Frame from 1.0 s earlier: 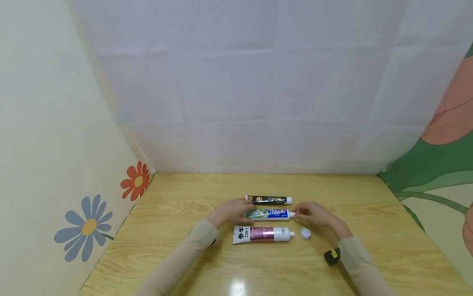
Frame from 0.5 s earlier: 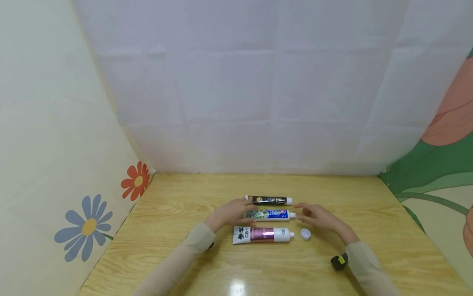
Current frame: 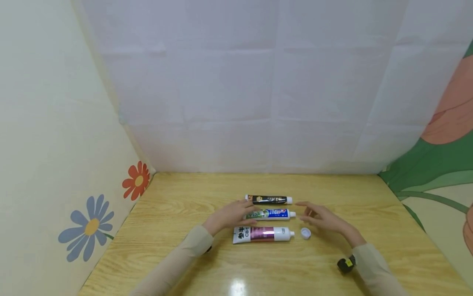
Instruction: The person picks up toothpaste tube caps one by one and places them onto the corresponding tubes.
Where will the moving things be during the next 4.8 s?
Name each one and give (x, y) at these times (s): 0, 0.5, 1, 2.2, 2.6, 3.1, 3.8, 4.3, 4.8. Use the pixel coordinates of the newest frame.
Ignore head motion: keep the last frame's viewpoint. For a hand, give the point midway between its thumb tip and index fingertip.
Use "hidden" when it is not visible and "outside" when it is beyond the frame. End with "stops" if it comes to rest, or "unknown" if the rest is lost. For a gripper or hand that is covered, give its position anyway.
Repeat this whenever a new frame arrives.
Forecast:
pink and white toothpaste tube: (263, 234) (263, 234) (263, 234) (265, 233) (265, 233) (265, 233) (264, 231) (263, 227) (263, 222)
left hand: (251, 216) (253, 222) (254, 228) (254, 234) (254, 234) (254, 234) (253, 231) (253, 228) (252, 223)
right hand: (291, 211) (293, 217) (296, 227) (295, 235) (296, 235) (296, 234) (296, 232) (297, 230) (296, 226)

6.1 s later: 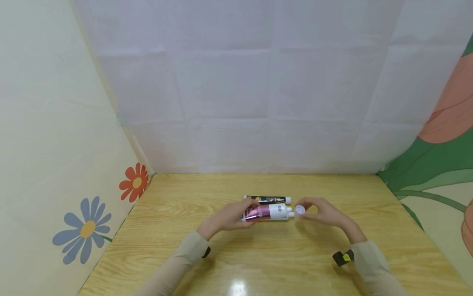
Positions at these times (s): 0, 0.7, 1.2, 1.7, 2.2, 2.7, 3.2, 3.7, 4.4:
pink and white toothpaste tube: (261, 212) (260, 206) (259, 201) (258, 196) (258, 190) (259, 188) (260, 188) stops
white round toothpaste cap: (300, 210) (301, 203) (302, 198) (302, 194) (303, 191) (303, 188) stops
left hand: (248, 215) (248, 209) (247, 204) (247, 199) (246, 194) (247, 192) stops
right hand: (289, 211) (290, 205) (291, 201) (292, 197) (293, 193) (293, 189) stops

